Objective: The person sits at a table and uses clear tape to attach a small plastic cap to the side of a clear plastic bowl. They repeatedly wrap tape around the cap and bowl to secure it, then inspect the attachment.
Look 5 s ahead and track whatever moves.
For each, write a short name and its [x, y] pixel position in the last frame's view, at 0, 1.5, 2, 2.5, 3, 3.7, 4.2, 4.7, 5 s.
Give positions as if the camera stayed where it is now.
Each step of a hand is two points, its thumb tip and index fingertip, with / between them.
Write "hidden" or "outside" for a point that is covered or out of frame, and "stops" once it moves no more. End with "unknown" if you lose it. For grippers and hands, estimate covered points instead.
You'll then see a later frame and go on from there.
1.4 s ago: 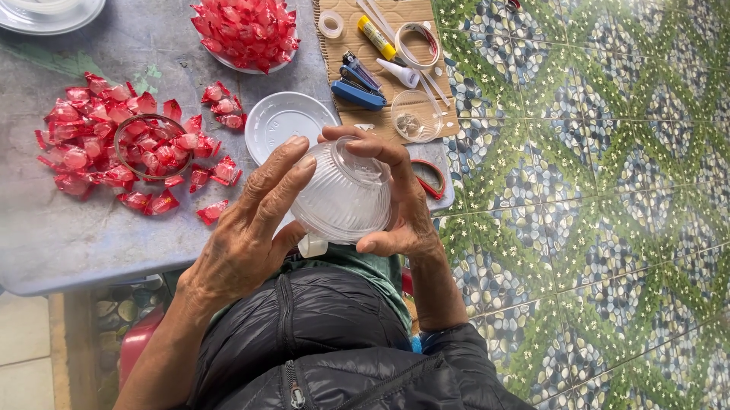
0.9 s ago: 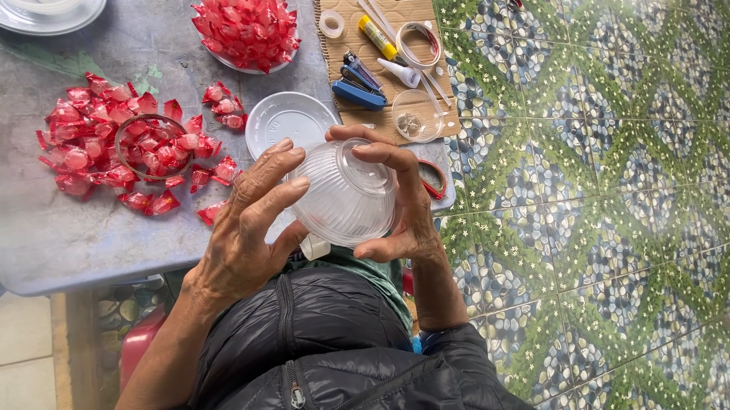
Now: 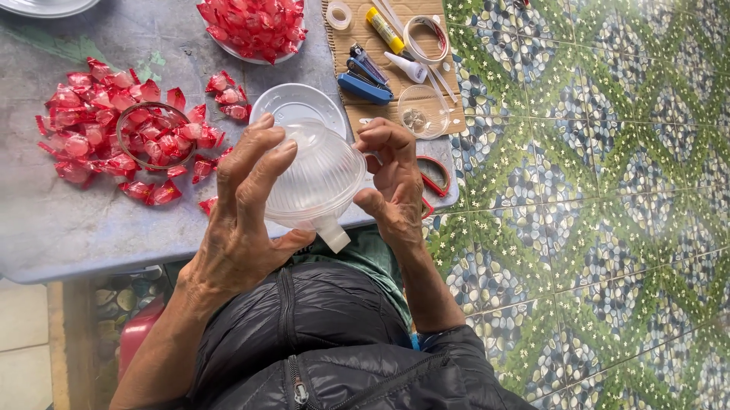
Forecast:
clear ribbed plastic bowls taped together: [314, 177] [313, 177] [322, 166] [326, 147] [309, 158] [315, 165] stops
left hand: [319, 212]/[287, 153] [315, 213]/[293, 155] [315, 204]/[276, 149] [345, 219]/[271, 122] [336, 206]/[259, 124] [339, 216]/[267, 133] [340, 217]/[269, 133] stops
right hand: [365, 199]/[368, 139] [385, 183]/[369, 128] [364, 172]/[334, 114] [356, 166]/[356, 104] [339, 189]/[341, 112] [343, 190]/[351, 112] [344, 191]/[359, 112] stops

